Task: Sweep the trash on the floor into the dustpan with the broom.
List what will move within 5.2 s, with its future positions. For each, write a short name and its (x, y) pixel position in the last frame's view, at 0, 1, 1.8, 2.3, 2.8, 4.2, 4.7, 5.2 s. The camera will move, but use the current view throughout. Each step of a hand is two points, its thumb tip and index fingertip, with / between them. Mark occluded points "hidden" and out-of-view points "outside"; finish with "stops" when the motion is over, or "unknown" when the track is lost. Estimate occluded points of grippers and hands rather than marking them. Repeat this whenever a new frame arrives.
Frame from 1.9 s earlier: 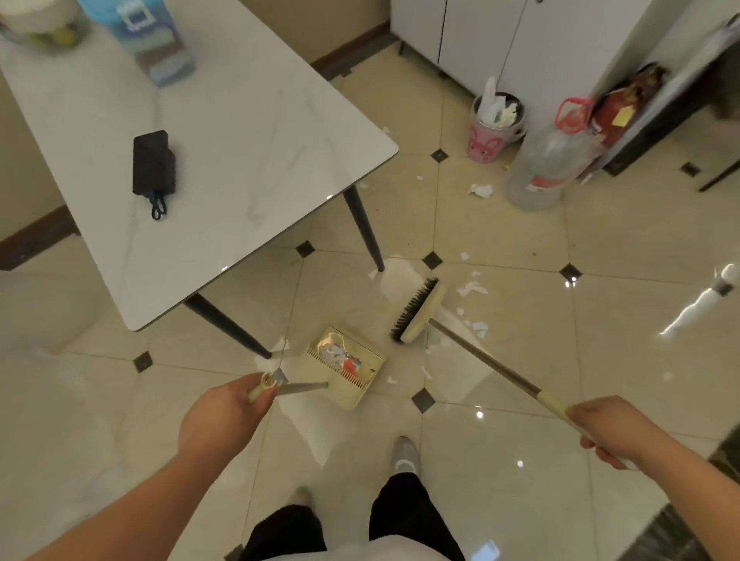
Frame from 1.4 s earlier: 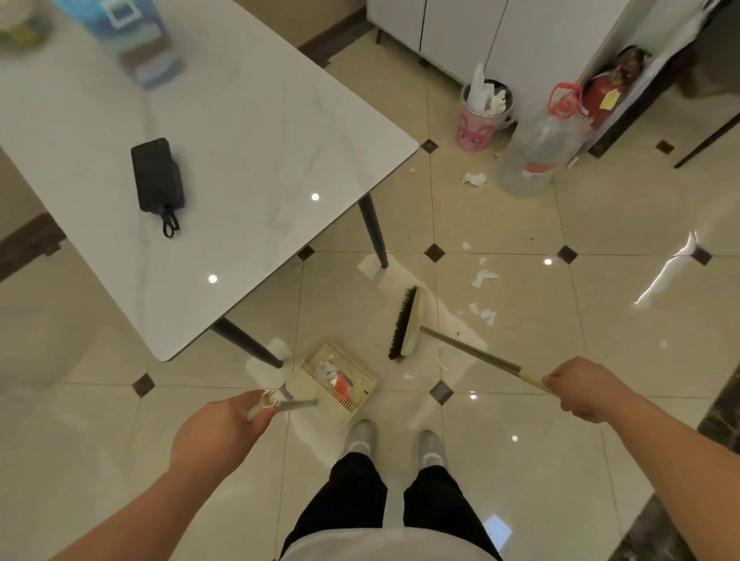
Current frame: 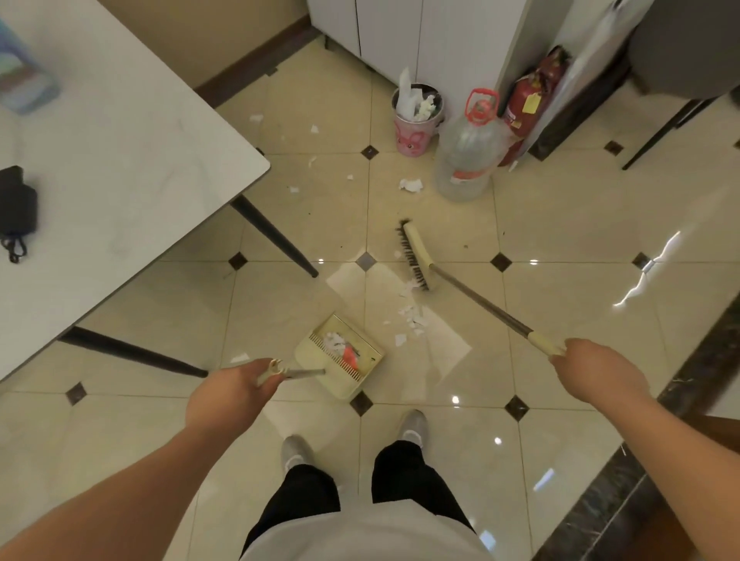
cream broom with dark bristles and metal handle: (434, 267) (324, 393) (277, 424) (260, 345) (207, 419) (425, 264) (597, 199) (496, 162)
cream long-handled dustpan: (340, 356) (292, 424) (241, 454) (181, 472) (144, 473) (284, 350) (446, 216) (452, 200)
left hand: (283, 367)/(276, 367) (266, 428)/(262, 417) (214, 469)/(213, 466) (110, 517)/(112, 517) (105, 505)/(91, 527) (226, 353)/(228, 348) (382, 227)/(371, 232) (394, 210)/(390, 218)
right hand: (559, 353)/(567, 362) (391, 526)/(388, 521) (331, 543)/(325, 546) (311, 451)/(311, 443) (278, 520)/(280, 512) (458, 348)/(454, 354) (582, 252)/(578, 258) (499, 240)/(493, 234)

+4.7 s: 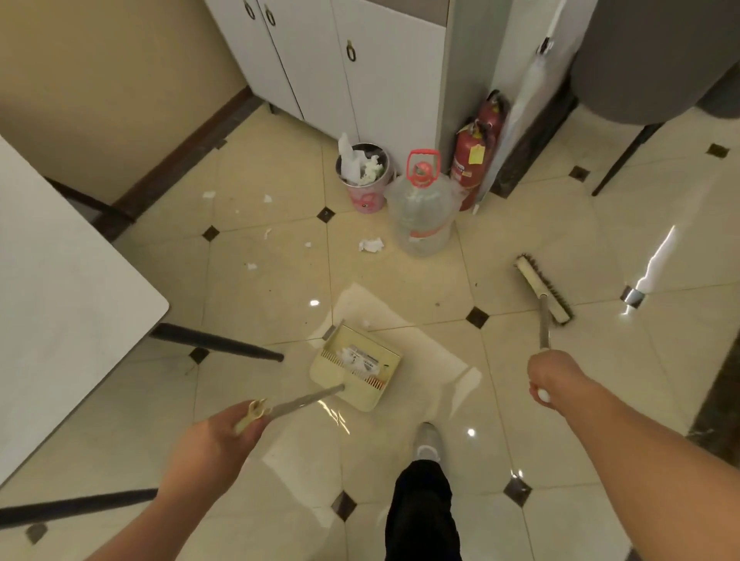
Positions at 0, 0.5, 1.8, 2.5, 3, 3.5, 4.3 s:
cream broom with dark bristles and metal handle: (543, 298) (417, 276) (269, 261) (248, 305) (257, 318) (443, 246) (397, 225)
cream long-handled dustpan: (356, 367) (365, 340) (233, 341) (228, 351) (239, 348) (305, 322) (383, 293)
left hand: (268, 412)/(265, 407) (288, 378)/(285, 387) (202, 360)/(201, 368) (204, 366)/(207, 367) (208, 359)/(213, 364) (261, 325)/(258, 322) (316, 306)/(308, 310)
right hand: (534, 368)/(534, 369) (431, 375)/(420, 371) (342, 332)/(337, 326) (325, 348)/(331, 336) (322, 374)/(325, 373) (492, 336)/(482, 338) (427, 293)/(416, 295)

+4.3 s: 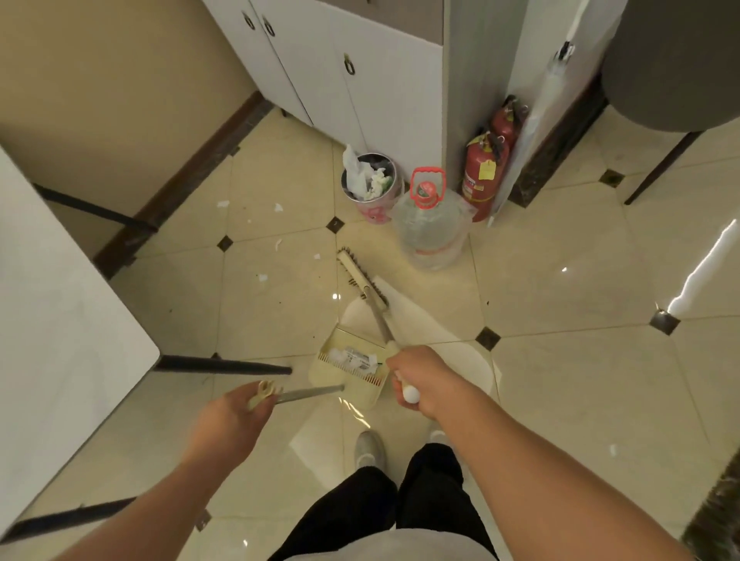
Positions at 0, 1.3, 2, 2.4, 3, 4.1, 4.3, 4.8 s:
cream broom with dark bristles and metal handle: (368, 291) (239, 218) (207, 150) (179, 72) (174, 141) (159, 49) (157, 57) (128, 65)
cream long-handled dustpan: (350, 367) (199, 254) (171, 202) (166, 151) (149, 151) (114, 85) (107, 82) (95, 88)
left hand: (274, 390)/(271, 387) (156, 294)/(166, 305) (137, 238)/(149, 249) (134, 177)/(146, 194) (127, 175)/(139, 191) (98, 104)/(103, 112) (92, 101)/(97, 107) (80, 106)/(83, 112)
right hand: (396, 369)/(386, 368) (263, 256)/(259, 257) (236, 180)/(231, 180) (222, 98)/(215, 92) (231, 139)/(233, 145) (177, 82)/(178, 87) (186, 81)/(195, 93) (157, 73)/(158, 75)

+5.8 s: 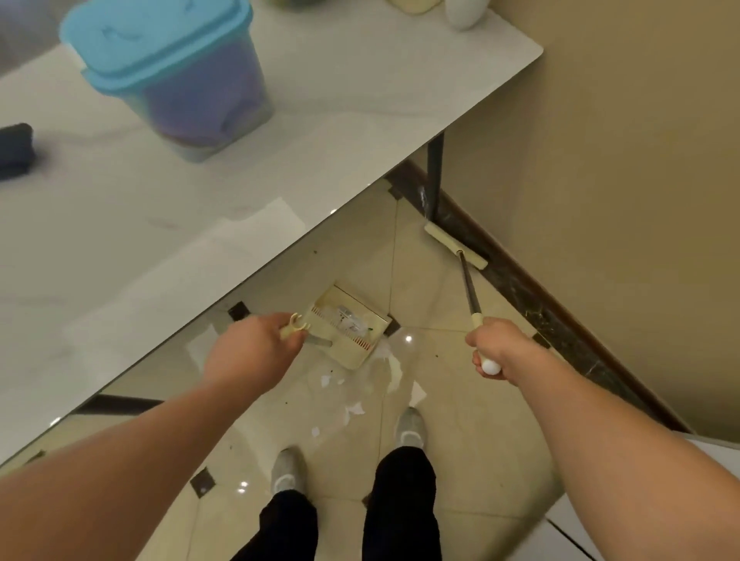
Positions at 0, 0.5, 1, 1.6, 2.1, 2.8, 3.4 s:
cream broom with dark bristles and metal handle: (460, 253) (417, 207) (391, 211) (388, 188) (413, 242) (365, 234) (440, 246)
cream long-handled dustpan: (346, 326) (390, 304) (374, 293) (381, 279) (407, 279) (396, 286) (406, 348)
left hand: (304, 322)/(300, 322) (353, 294)/(344, 295) (358, 291)/(347, 295) (355, 273)/(346, 278) (363, 264)/(348, 272) (358, 271)/(342, 278) (357, 332)/(341, 339)
right hand: (473, 340)/(471, 335) (465, 315)/(452, 301) (415, 277)/(409, 276) (425, 264)/(417, 243) (481, 343)/(473, 314) (462, 293)/(449, 279) (559, 342)/(543, 317)

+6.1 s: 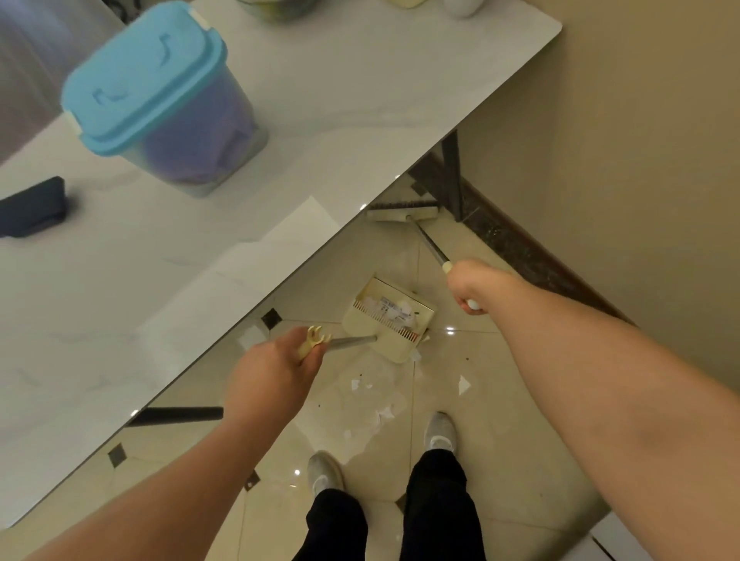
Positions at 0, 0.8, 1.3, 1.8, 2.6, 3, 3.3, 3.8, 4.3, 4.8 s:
cream broom with dark bristles and metal handle: (410, 219) (327, 439) (444, 503) (376, 549) outside outside outside outside outside outside
cream long-handled dustpan: (387, 319) (215, 484) (223, 552) outside outside outside outside outside outside outside
left hand: (326, 338)/(316, 334) (165, 468)/(173, 451) (153, 534)/(154, 520) outside outside outside outside outside outside outside
right hand: (460, 306)/(456, 304) outside outside outside outside outside outside outside outside outside

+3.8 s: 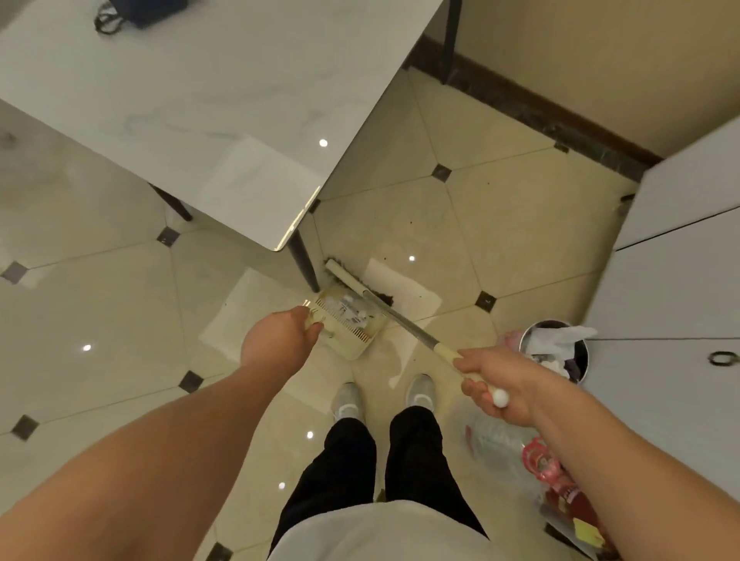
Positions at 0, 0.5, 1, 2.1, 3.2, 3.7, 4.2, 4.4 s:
cream broom with dark bristles and metal handle: (365, 293) (450, 284) (382, 299) (487, 361) (281, 380) (158, 386) (91, 406) (29, 396)
cream long-handled dustpan: (347, 320) (347, 336) (338, 352) (344, 409) (191, 416) (140, 444) (66, 441) (35, 445)
left hand: (318, 318)/(305, 320) (319, 338)/(309, 344) (314, 351)/(305, 360) (308, 400)/(304, 394) (155, 410)/(151, 414) (92, 439)/(92, 442) (14, 446)/(11, 455) outside
right hand: (458, 366)/(451, 359) (467, 353)/(464, 352) (468, 377)/(470, 386) (478, 457)/(478, 456) (282, 478)/(276, 481) (219, 503)/(215, 501) (155, 480)/(163, 480) (127, 449)/(144, 447)

